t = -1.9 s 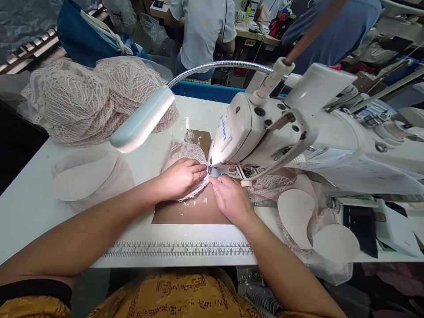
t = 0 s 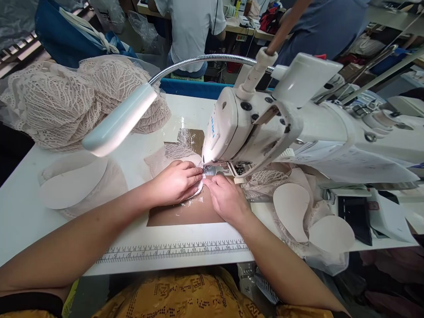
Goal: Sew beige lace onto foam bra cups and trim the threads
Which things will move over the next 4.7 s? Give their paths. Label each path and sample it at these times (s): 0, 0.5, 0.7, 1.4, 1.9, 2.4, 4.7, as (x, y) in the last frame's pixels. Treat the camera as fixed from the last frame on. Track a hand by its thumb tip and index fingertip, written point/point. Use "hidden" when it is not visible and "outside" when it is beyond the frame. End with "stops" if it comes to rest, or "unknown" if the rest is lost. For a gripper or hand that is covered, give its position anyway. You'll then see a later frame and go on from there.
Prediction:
beige foam bra cup with lace: (176, 166) (175, 165) (174, 164) (173, 164) (170, 161) (165, 155) (153, 157)
left hand: (200, 187)/(204, 179) (199, 188)/(202, 179) (200, 189)/(203, 184) (199, 197)/(202, 193) (197, 182)/(203, 178) (188, 169)/(194, 164) unknown

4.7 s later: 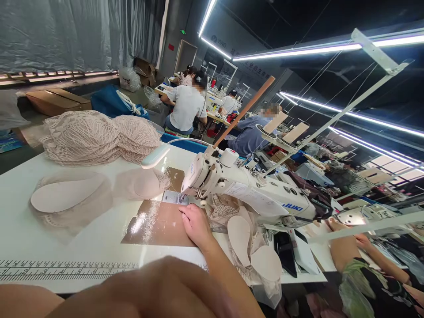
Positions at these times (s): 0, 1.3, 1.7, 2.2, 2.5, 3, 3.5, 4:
beige foam bra cup with lace: (68, 196) (86, 273) (162, 233) (170, 236) (170, 237) (164, 235) (160, 224) (159, 217)
right hand: (184, 215)/(177, 209) (185, 215)/(178, 210) (177, 229)/(174, 234) (180, 219)/(178, 216) (180, 218)/(179, 216) (180, 214)/(179, 208) (180, 214)/(180, 204) (189, 213)/(181, 207)

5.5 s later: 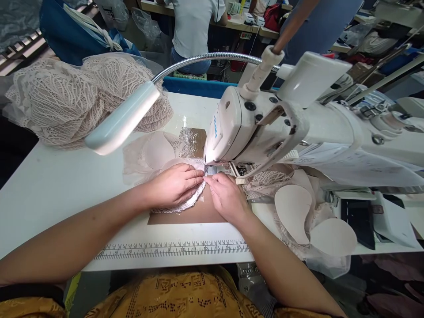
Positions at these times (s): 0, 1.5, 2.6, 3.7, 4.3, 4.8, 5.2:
beige foam bra cup with lace: (180, 187) (181, 179) (182, 170) (181, 163) stops
left hand: (198, 190)/(207, 181) (196, 178)/(202, 169) (197, 185)/(206, 177) (197, 189)/(206, 180) (196, 194)/(202, 188) (197, 188)/(205, 182) (200, 185)/(205, 179)
right hand: (213, 185)/(203, 177) (214, 185)/(203, 176) (216, 186)/(206, 179) (213, 193)/(204, 187) (214, 195)/(205, 192) stops

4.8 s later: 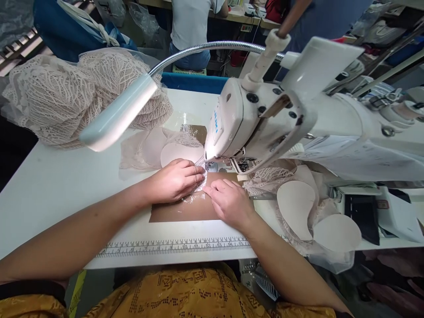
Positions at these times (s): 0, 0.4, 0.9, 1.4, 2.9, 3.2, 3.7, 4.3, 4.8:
beige foam bra cup with lace: (182, 160) (183, 159) (182, 160) (181, 157) (184, 179) (184, 177) (188, 171) (183, 165) (180, 158)
left hand: (198, 185)/(206, 179) (201, 182)/(206, 176) (203, 183)/(206, 176) (199, 180)/(207, 176) (200, 194)/(205, 188) (199, 187)/(208, 179) (196, 183)/(196, 187) (200, 191)/(206, 181) (198, 183)/(207, 177)
right hand: (214, 193)/(205, 190) (216, 192)/(206, 191) (215, 191)/(208, 192) (218, 185)/(208, 180) (217, 187)/(208, 181) (216, 187)/(207, 181) (217, 186)/(207, 175) (210, 189)/(211, 196) (210, 187)/(207, 184)

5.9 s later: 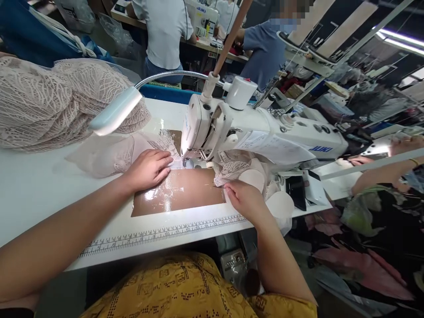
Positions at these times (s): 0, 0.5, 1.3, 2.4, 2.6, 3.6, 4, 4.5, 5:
beige foam bra cup with lace: (151, 150) (135, 153) (148, 201) (152, 223) (151, 224) (149, 222) (150, 224) (150, 225) (159, 219)
small dark thread snips: hidden (222, 185) (218, 184) (172, 188) (172, 189) (167, 187) (167, 189) (169, 188) (176, 183)
left hand: (169, 169)/(174, 161) (154, 169)/(160, 165) (146, 181)/(151, 170) (163, 194)/(170, 194) (164, 194)/(168, 197) (165, 193)/(158, 201) (165, 195)/(163, 201) (165, 196)/(166, 201) (149, 197)/(157, 190)
right hand: (229, 187)/(224, 190) (232, 183)/(223, 174) (230, 188)/(218, 182) (168, 196)/(162, 186) (167, 195)/(161, 187) (169, 191)/(162, 188) (166, 194)/(161, 190) (163, 193)/(163, 179) (165, 192)/(169, 187)

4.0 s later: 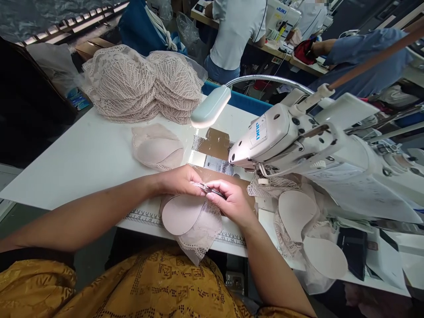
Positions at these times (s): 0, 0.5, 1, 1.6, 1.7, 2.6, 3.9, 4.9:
beige foam bra cup with lace: (157, 148) (157, 148) (157, 148) (157, 148) (157, 148) (157, 148) (167, 200) (173, 210)
beige foam bra cup with lace: (187, 216) (188, 218) (195, 215) (200, 219) (198, 220) (195, 223) (219, 224) (220, 225)
small dark thread snips: (210, 189) (211, 189) (220, 186) (224, 193) (221, 195) (213, 190) (215, 180) (208, 183)
left hand: (208, 195)/(202, 199) (208, 196)/(205, 200) (192, 190)/(198, 186) (197, 204)/(191, 203) (205, 195)/(202, 194) (211, 198)/(206, 205) (205, 184)/(205, 178) (206, 189)/(192, 191)
right hand: (208, 194)/(203, 187) (205, 192)/(205, 178) (208, 192)/(211, 188) (212, 195)/(210, 196) (210, 198)/(208, 197) (215, 193)/(213, 191) (205, 182)/(202, 183) (204, 187)/(201, 180)

